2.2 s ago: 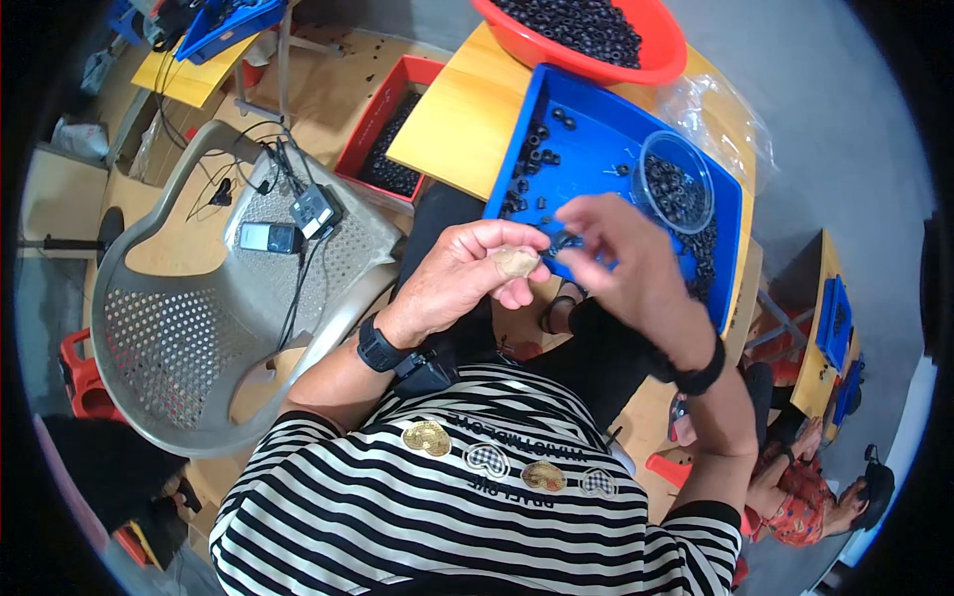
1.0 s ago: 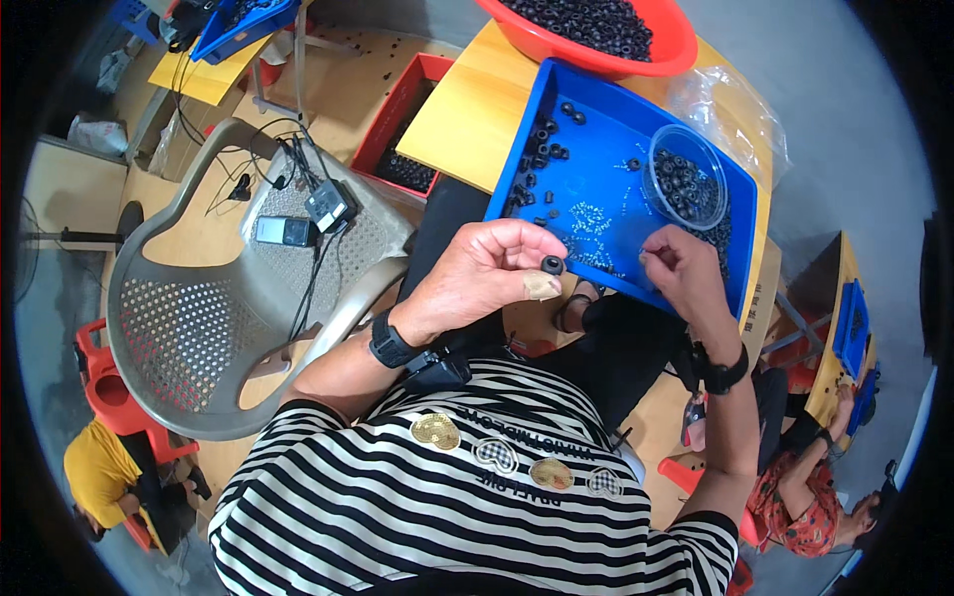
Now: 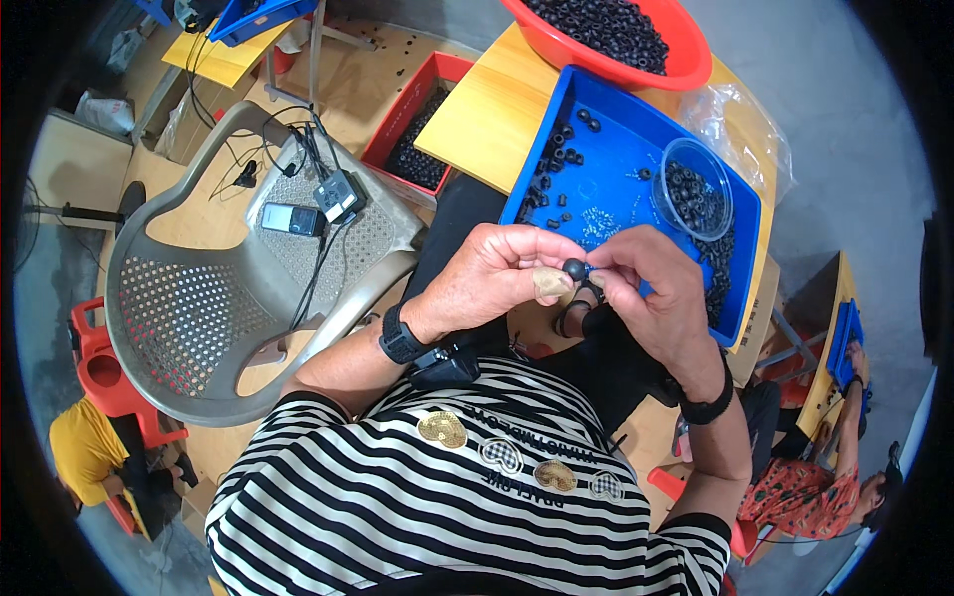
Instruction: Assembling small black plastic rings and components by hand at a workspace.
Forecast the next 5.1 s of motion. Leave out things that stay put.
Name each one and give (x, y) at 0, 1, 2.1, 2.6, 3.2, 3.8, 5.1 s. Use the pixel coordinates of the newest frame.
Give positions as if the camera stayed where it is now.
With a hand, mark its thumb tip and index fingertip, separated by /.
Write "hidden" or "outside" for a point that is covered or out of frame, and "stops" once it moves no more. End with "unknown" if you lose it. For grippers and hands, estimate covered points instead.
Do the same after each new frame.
black plastic barrel housing: (575, 268) (574, 269) (575, 269) (572, 263) (567, 259) (562, 255) (541, 244)
left hand: (566, 281)/(582, 260) (560, 277)/(572, 259) (567, 285)/(573, 259) (571, 286)/(578, 258) (561, 278)/(581, 247) (557, 272)/(569, 208) (532, 256)/(541, 205)
right hand: (605, 277)/(603, 262) (598, 279)/(597, 265) (593, 283)/(597, 272) (588, 280)/(592, 270) (598, 279)/(600, 268) (592, 273)/(598, 262) (660, 274)/(658, 265)

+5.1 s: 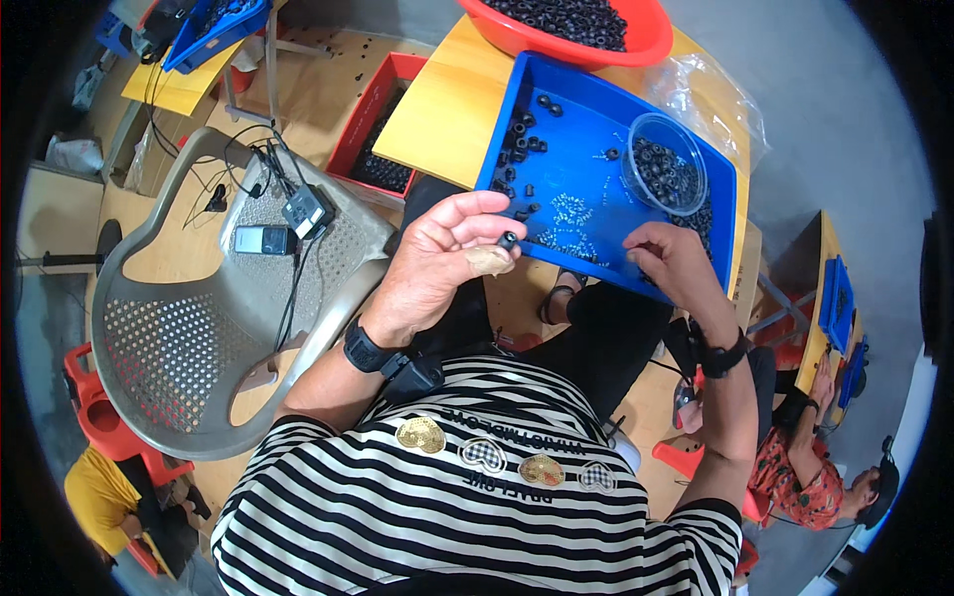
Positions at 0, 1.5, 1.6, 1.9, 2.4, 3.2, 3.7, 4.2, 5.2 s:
black plastic barrel housing: (508, 240) (511, 245) (514, 246) (528, 253) (542, 260) (538, 261) (543, 263) (535, 257) (531, 255)
small black plastic plunger: hidden (636, 237) (637, 238) (617, 239) (578, 249) (564, 253) (580, 260) (569, 252) (548, 252)
left hand: (500, 253)/(505, 200) (503, 258)/(509, 208) (504, 259)/(511, 208) (521, 267)/(528, 212) (534, 277)/(542, 221) (531, 276)/(539, 219) (536, 278)/(544, 222) (535, 279)/(535, 207) (530, 275)/(529, 206)
right hand: (637, 254)/(634, 245) (643, 251)/(638, 233) (642, 250)/(637, 232) (625, 252)/(613, 231) (594, 255)/(565, 238) (578, 260)/(560, 243) (580, 274)/(575, 249) (576, 269)/(567, 243) (566, 259)/(551, 234)

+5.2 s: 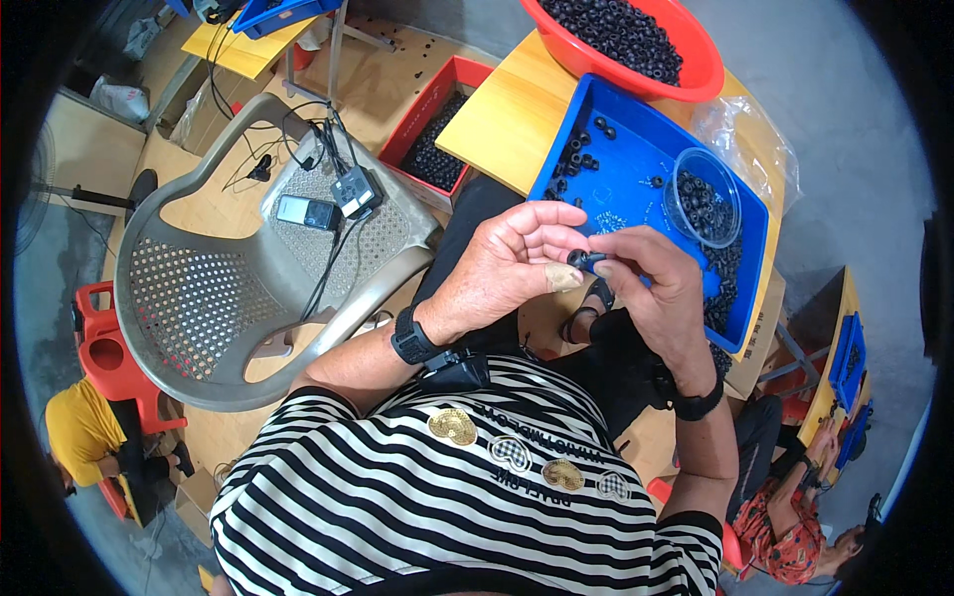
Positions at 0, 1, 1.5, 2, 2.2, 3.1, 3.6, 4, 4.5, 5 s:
black plastic barrel housing: (577, 259) (574, 257) (573, 256) (570, 257) (571, 261) (590, 242) (603, 248) (610, 250) (608, 257) (614, 249)
small black plastic plunger: (593, 259) (588, 258) (586, 254) (579, 256) (578, 260) (601, 246) (613, 239) hidden hidden hidden
left hand: (573, 277)/(581, 215) (571, 274)/(576, 214) (572, 275)/(576, 212) (562, 265)/(571, 229) (562, 266)/(574, 234) (576, 245)/(585, 220) (583, 236)/(599, 232) (598, 246)/(611, 268) (599, 235)/(615, 232) (612, 222)/(629, 229)
right hand: (608, 268)/(598, 242) (600, 271)/(593, 241) (599, 267)/(600, 239) (605, 276)/(592, 240) (605, 279)/(589, 242) (580, 271)/(601, 229) (590, 261)/(617, 229) (594, 264)/(617, 235) (578, 267)/(609, 237) (569, 253)/(596, 234)

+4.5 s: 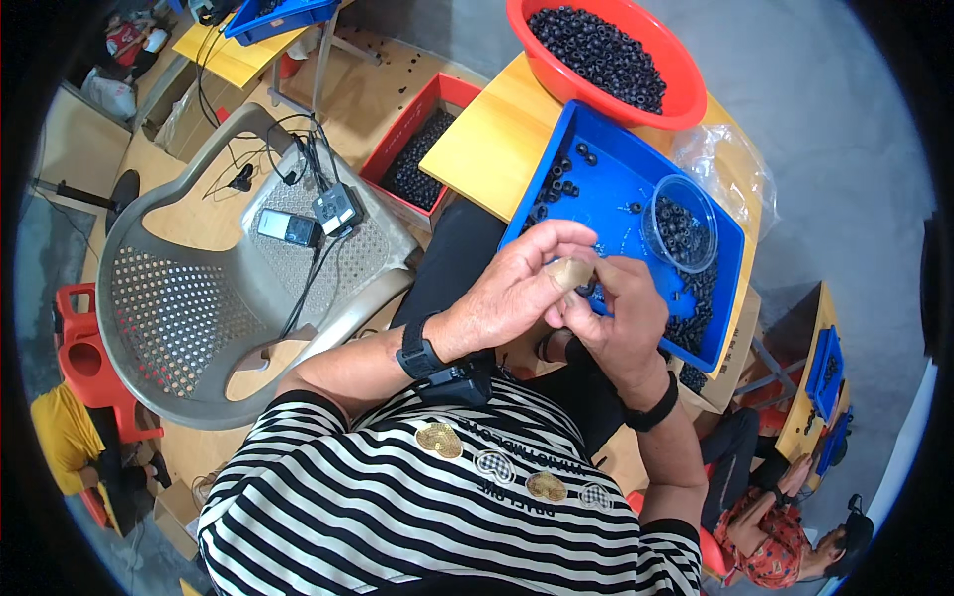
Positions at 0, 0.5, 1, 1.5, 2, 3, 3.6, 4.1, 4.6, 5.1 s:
black plastic barrel housing: hidden hidden hidden hidden hidden (574, 231) (582, 236) (589, 250) (569, 265) (546, 281)
left hand: (579, 264)/(595, 261) (593, 254)/(609, 259) (584, 251)/(601, 247) (511, 238)/(529, 237) (514, 248)/(531, 243) (517, 253)/(531, 247) (516, 251)/(531, 245) (525, 254)/(538, 248) (545, 283)/(558, 274) (543, 296)/(555, 268)
right hand: (558, 294)/(589, 265) (550, 281)/(577, 263) (584, 280)/(600, 255) (686, 256)/(694, 225) (571, 256)/(561, 224) (590, 227)/(583, 205) (591, 246)/(584, 231) (584, 268)/(591, 244) (591, 302)/(599, 274) (611, 284)/(612, 267)

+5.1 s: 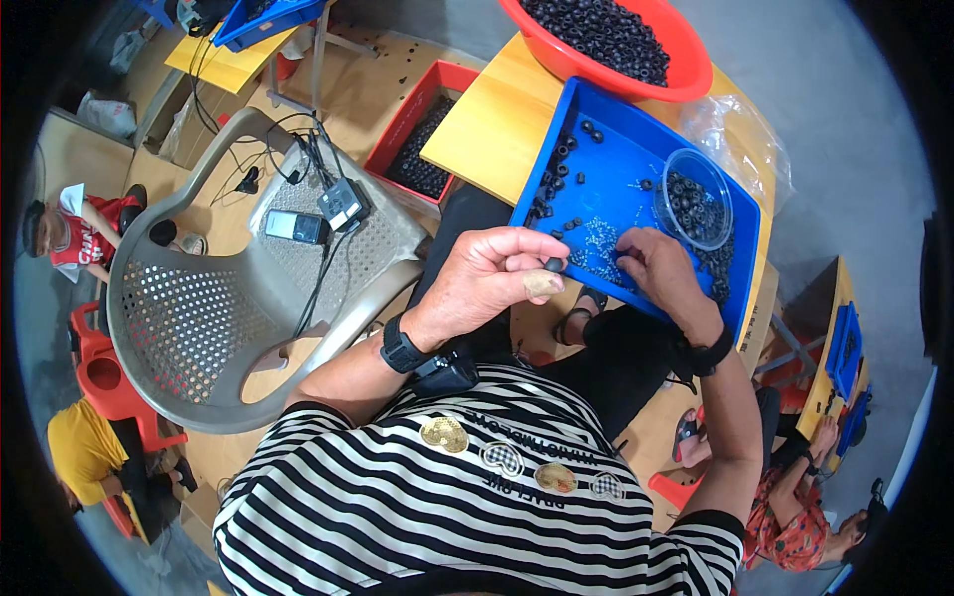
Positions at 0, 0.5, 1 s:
black plastic barrel housing: (555, 265) (550, 257) (541, 248)
left hand: (552, 281)/(563, 252) (543, 259)/(561, 240) (540, 253)/(557, 235)

